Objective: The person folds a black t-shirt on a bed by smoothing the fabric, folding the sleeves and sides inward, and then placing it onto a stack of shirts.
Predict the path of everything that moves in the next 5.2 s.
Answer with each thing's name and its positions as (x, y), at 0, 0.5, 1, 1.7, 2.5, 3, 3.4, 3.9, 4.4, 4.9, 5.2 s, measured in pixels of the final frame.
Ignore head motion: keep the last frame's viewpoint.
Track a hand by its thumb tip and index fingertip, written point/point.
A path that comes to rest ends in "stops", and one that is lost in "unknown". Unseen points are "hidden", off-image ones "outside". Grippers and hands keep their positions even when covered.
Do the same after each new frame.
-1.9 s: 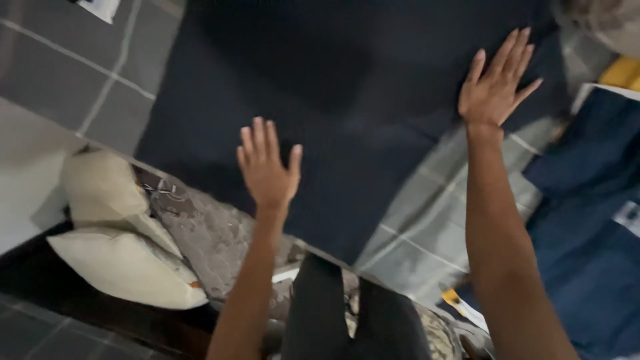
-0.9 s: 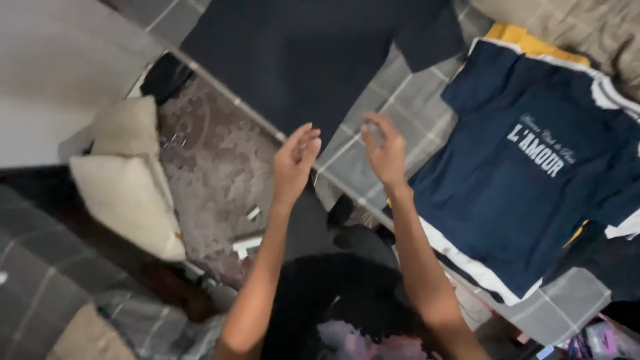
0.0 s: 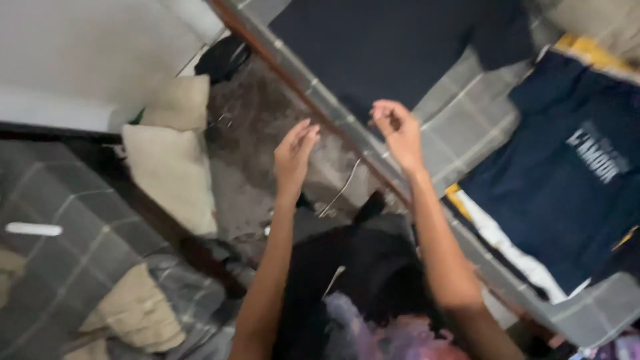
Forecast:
black t-shirt: (400, 30) (400, 30) (400, 30) (400, 30) (400, 30) (400, 30) (400, 30) (400, 30) (400, 30) (400, 30) outside
left hand: (312, 134)/(308, 120) (270, 115)/(269, 99) (272, 93)/(275, 79) outside outside outside outside outside outside outside outside
right hand: (374, 119)/(373, 109) (339, 82)/(339, 76) (348, 67)/(350, 61) outside outside outside outside outside outside outside outside

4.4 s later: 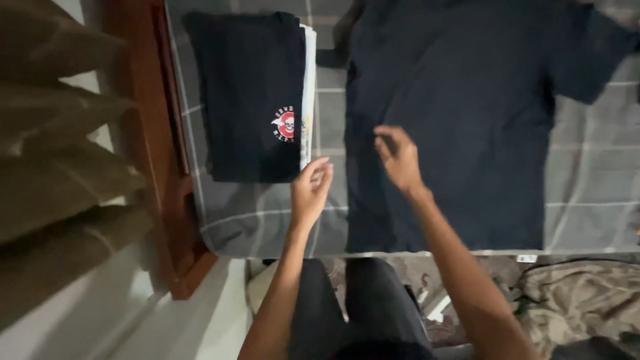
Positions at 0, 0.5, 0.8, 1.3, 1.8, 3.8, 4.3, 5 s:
black t-shirt: (450, 105) (450, 105) (457, 103) (450, 96) (445, 97) (446, 114) (444, 147) (444, 147)
left hand: (330, 170)/(325, 158) (338, 43)/(320, 13) (350, 35)/(338, 14) outside/(297, 3) (321, 13)/outside (313, 11)/(307, 18) (344, 60)/(335, 31) (376, 146)/(371, 117)
right hand: (377, 141)/(378, 131) (361, 59)/(369, 34) (359, 60)/(369, 35) (360, 59)/(368, 35) (360, 58)/(369, 35) (360, 59)/(369, 35) (353, 118)/(366, 92) (378, 137)/(394, 116)

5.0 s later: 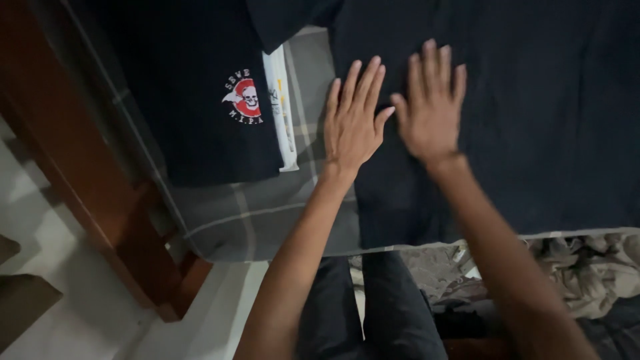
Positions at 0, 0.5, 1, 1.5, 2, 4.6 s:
left hand: (394, 109)/(379, 67) (368, 133)/(341, 119) (382, 179)/(362, 185) (363, 191)/(360, 182) (424, 162)/(409, 125) (344, 92)/(314, 68)
right hand: (396, 94)/(414, 57) (428, 150)/(427, 119) (459, 140)/(480, 102) (459, 153)/(488, 127) (467, 162)/(467, 140) outside

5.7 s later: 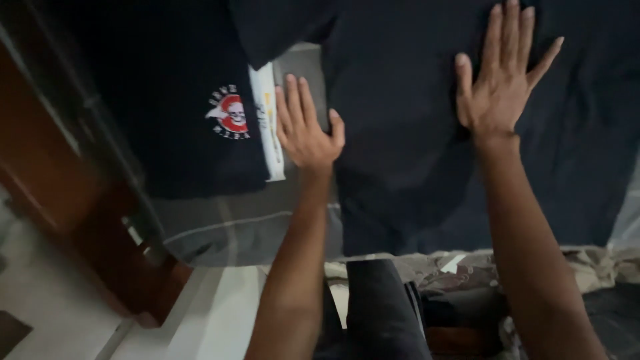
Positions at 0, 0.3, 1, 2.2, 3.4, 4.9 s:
black t-shirt: (480, 80) (480, 80) (480, 80) (480, 80) (439, 152) (441, 148)
left hand: (329, 111)/(303, 81) (335, 111)/(308, 83) (433, 127)/(430, 87) (329, 155)/(313, 126) outside (237, 5)/outside
right hand: (460, 52)/(495, 8) (506, 68)/(545, 33) unknown

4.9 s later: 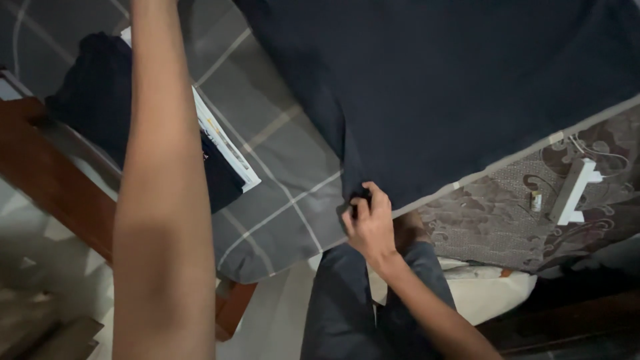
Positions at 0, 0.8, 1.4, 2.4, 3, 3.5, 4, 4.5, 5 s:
black t-shirt: (435, 55) (458, 43) (481, 34) (447, 53) outside stops
left hand: (188, 43)/(186, 39) outside (373, 49)/(345, 52) (419, 166)/(420, 169) (370, 97)/(362, 59) (349, 62)/(324, 20) (307, 34)/outside outside outside
right hand: (350, 207)/(358, 198) (488, 153)/(487, 142) (466, 122)/(473, 106) (484, 83)/(486, 74) (458, 96)/(476, 66) (396, 98)/(417, 60) (341, 39)/outside outside outside

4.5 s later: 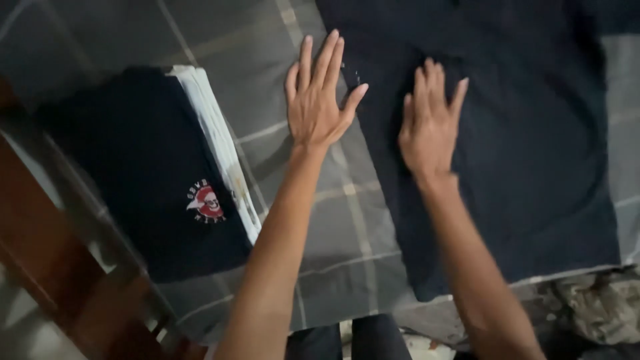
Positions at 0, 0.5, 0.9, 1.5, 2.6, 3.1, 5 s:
left hand: (368, 85)/(342, 37) (365, 61)/(342, 1) (363, 55)/outside (362, 51)/outside (346, 62)/(329, 16) (348, 66)/(330, 22) (349, 70)/(330, 28)
right hand: (407, 96)/(418, 65) (385, 35)/(360, 5) outside outside (443, 29)/(422, 12) (452, 16)/outside unknown

